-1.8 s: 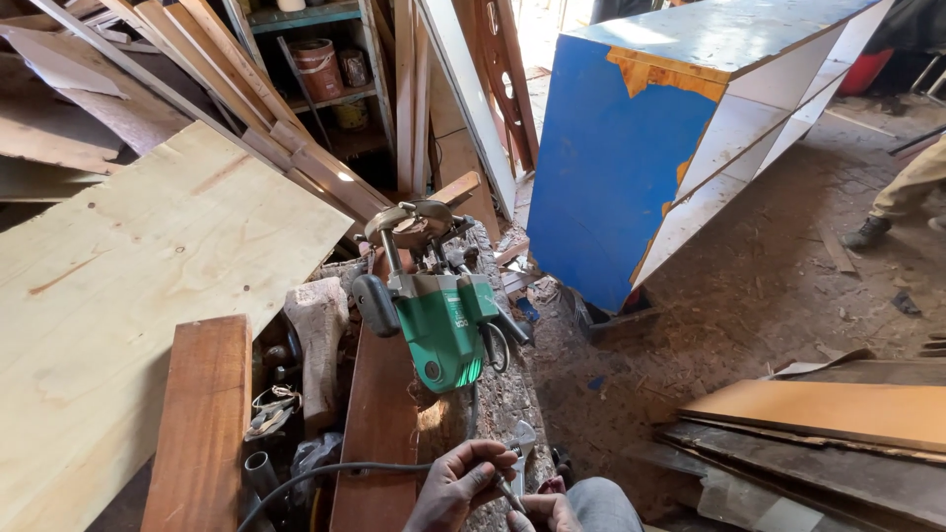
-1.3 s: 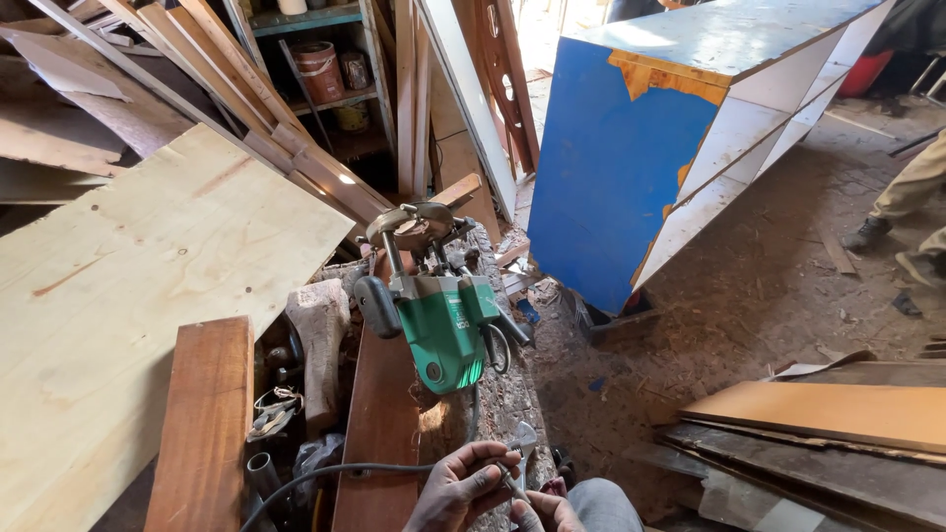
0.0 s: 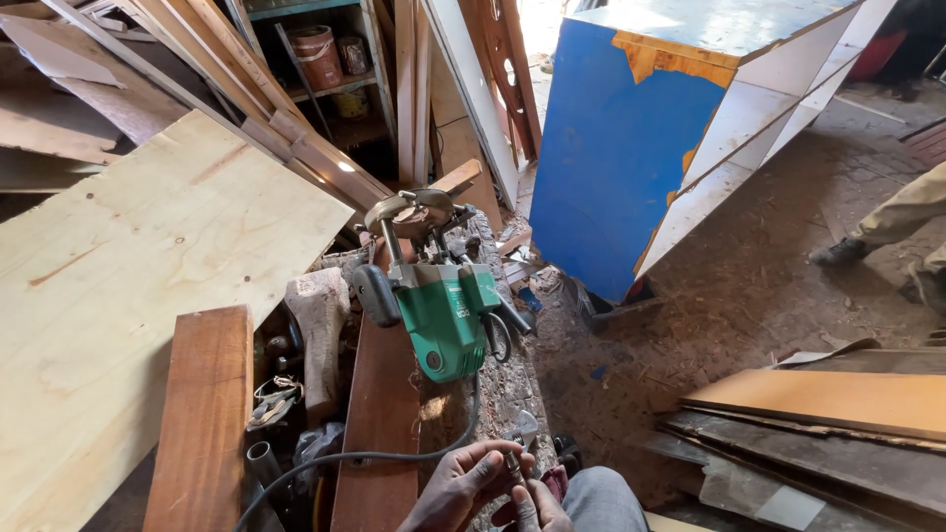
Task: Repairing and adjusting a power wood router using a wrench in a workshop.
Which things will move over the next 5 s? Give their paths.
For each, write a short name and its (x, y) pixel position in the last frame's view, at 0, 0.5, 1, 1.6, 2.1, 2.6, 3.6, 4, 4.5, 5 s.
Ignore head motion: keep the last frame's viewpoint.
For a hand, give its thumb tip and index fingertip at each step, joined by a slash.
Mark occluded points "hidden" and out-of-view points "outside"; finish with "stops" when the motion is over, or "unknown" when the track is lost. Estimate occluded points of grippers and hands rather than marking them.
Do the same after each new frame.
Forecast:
silver adjustable wrench: (523, 443) (523, 443) (523, 443) (523, 443) (516, 470) (532, 473) (507, 490) (512, 489) (503, 493) (512, 488)
small metal router bit with collet sleeve: (514, 470) (513, 486) (523, 497) (518, 481) (476, 451) (484, 466) stops
left hand: (497, 456)/(518, 452) (503, 468)/(520, 474) (516, 486)/(537, 494) (522, 497)/(538, 481) (478, 462)/(490, 433) (485, 478)/(492, 452) (484, 478)/(497, 463) (486, 480)/(496, 460) (489, 484)/(497, 465) (488, 473)/(493, 472)
right hand: (520, 489)/(512, 478) (519, 504)/(505, 502) (537, 508)/(528, 501) (545, 496)/(542, 478) (519, 507)/(534, 480) (529, 485)/(530, 505) outside/(521, 492) outside/(525, 487) outside/(513, 491) outside/(516, 511)

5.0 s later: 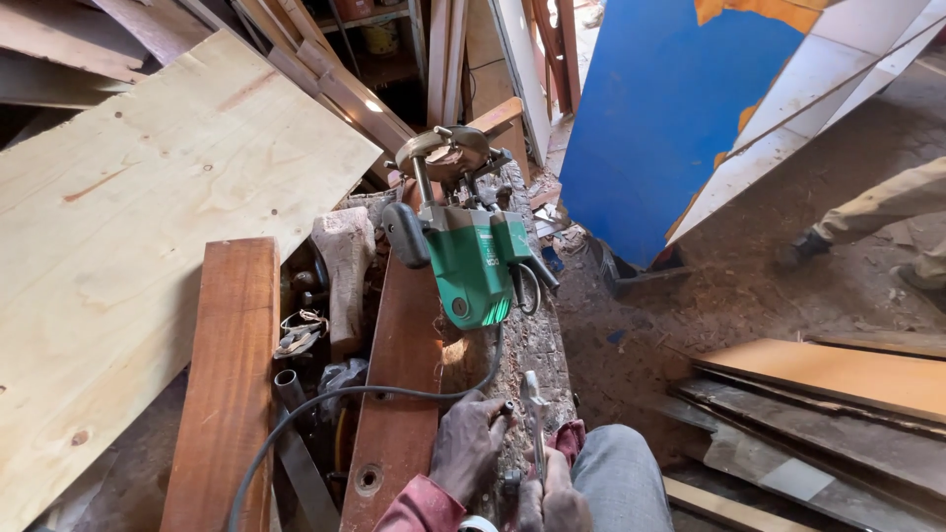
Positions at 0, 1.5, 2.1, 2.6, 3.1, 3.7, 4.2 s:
right hand: (544, 484)/(531, 454) (537, 477)/(538, 442) (541, 482)/(542, 435) (542, 482)/(535, 459) (536, 478)/(533, 455) (538, 478)/(535, 455) (546, 479)/(541, 448)

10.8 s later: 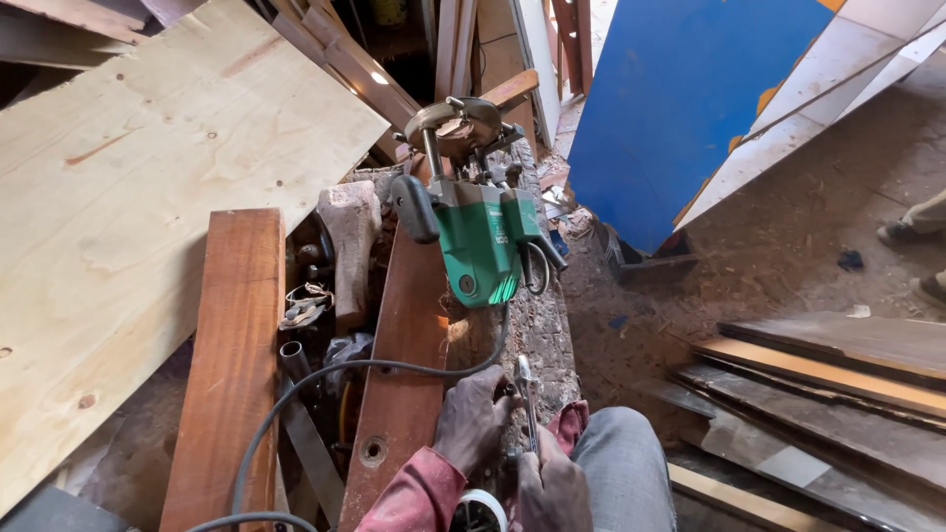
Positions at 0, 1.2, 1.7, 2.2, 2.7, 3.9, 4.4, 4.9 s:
silver adjustable wrench: (529, 408) (538, 407) (543, 402) (532, 409) (539, 404) (537, 408) (557, 403) (535, 409)
right hand: (533, 456)/(527, 424) (539, 453)/(535, 425) (545, 456)/(545, 418) (538, 459)/(534, 431) (540, 461)/(539, 424) (538, 452)/(521, 453) (550, 451)/(546, 423) (540, 450)/(521, 448)

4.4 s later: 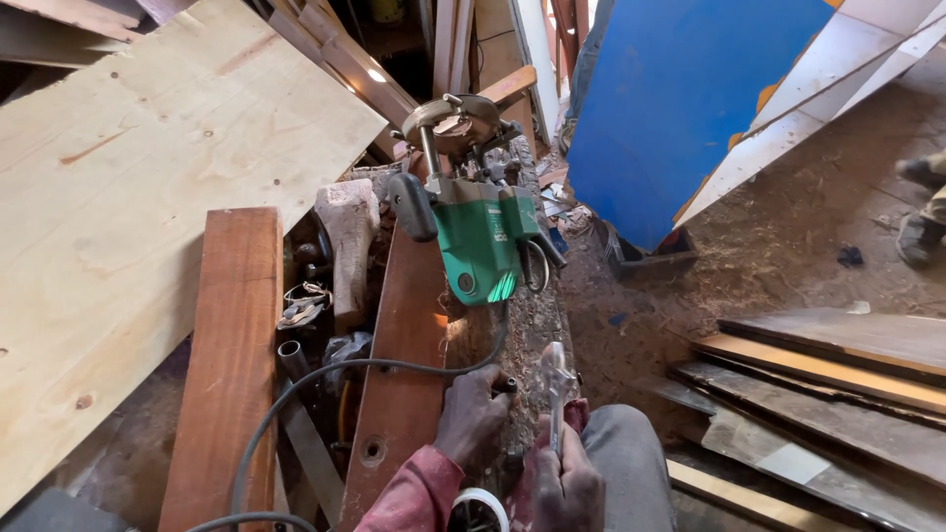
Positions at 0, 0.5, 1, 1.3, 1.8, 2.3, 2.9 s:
silver adjustable wrench: (556, 403) (534, 409) (530, 396) (538, 401) (537, 395) (539, 398) (520, 430)
small metal router bit with collet sleeve: (507, 386) (507, 383) (505, 367) (496, 363) hidden hidden hidden
left hand: (508, 396)/(513, 391) (506, 395)/(508, 391) (504, 364)/(512, 360) (498, 371)/(506, 353) (482, 356)/(500, 351) (489, 357)/(499, 350) (438, 462)/(427, 444)
right hand: (549, 452)/(545, 424) (540, 451)/(520, 449) (535, 434)/(527, 410) (522, 476)/(511, 412) (554, 418)/(543, 409) (523, 425)/(550, 423) (486, 465)/(487, 471)

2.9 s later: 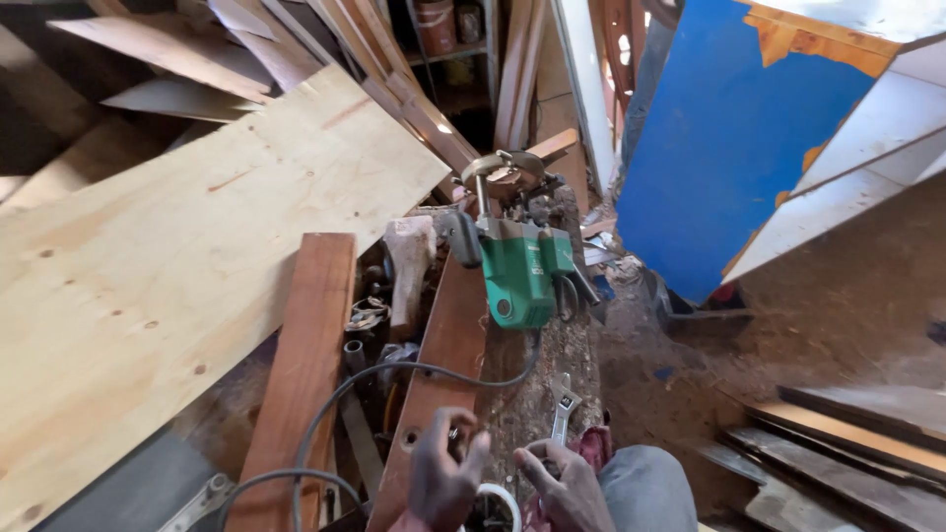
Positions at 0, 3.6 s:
right hand: (521, 456)/(521, 465) (550, 448)/(547, 441)

